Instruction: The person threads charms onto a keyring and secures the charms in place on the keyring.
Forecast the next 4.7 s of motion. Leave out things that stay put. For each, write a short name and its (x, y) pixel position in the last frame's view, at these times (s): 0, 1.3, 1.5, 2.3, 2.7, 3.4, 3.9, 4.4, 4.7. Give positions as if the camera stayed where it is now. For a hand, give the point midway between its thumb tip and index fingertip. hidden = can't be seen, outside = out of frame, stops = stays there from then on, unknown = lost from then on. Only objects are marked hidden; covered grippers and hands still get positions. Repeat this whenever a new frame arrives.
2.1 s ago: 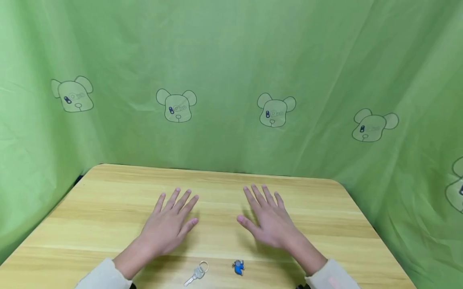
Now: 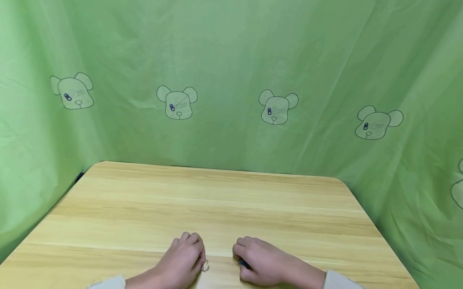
silver key on a keyring: (205, 266) (213, 250) (215, 246) (222, 203) (226, 195) stops
small blue charm: (244, 263) (244, 230) (242, 224) (244, 192) (243, 187) (245, 186) (243, 189) stops
left hand: (216, 259) (228, 238) (229, 232) (235, 197) (238, 189) unknown
right hand: (252, 262) (244, 232) (243, 225) (245, 192) (243, 185) (245, 184) (243, 186) stops

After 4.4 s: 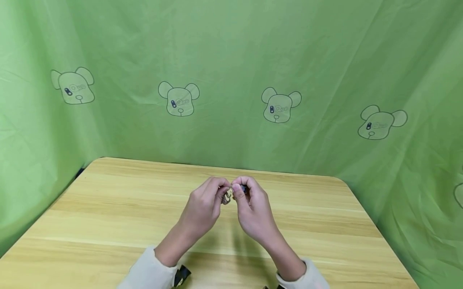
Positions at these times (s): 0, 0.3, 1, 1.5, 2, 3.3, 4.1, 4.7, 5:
small blue charm: (245, 189) (244, 190) (243, 190) (242, 190) (241, 191) (240, 194) stops

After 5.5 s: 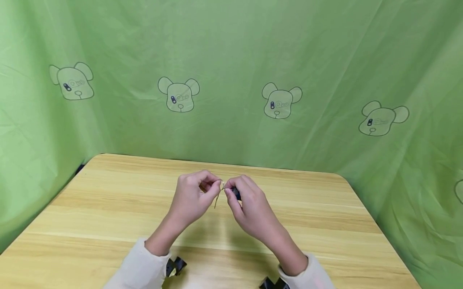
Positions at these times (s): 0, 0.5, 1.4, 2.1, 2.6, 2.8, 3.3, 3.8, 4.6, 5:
small blue charm: (237, 193) (235, 193) hidden (240, 192) (229, 197) stops

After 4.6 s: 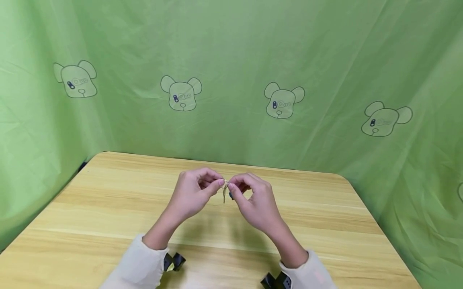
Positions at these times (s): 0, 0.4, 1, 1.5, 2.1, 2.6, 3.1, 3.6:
silver key on a keyring: (224, 190) (223, 188) (221, 186) (219, 188) (219, 189) (216, 201) (218, 219) (222, 230)
small blue charm: (231, 196) (229, 197) (226, 200) (224, 202) (225, 203) (226, 213) (231, 225) (236, 232)
left hand: (235, 181) (233, 179) (232, 178) (233, 178) (231, 181) (226, 196) (224, 213) (227, 221)
right hand: (241, 185) (238, 185) (235, 188) (233, 190) (234, 191) (233, 203) (236, 217) (241, 224)

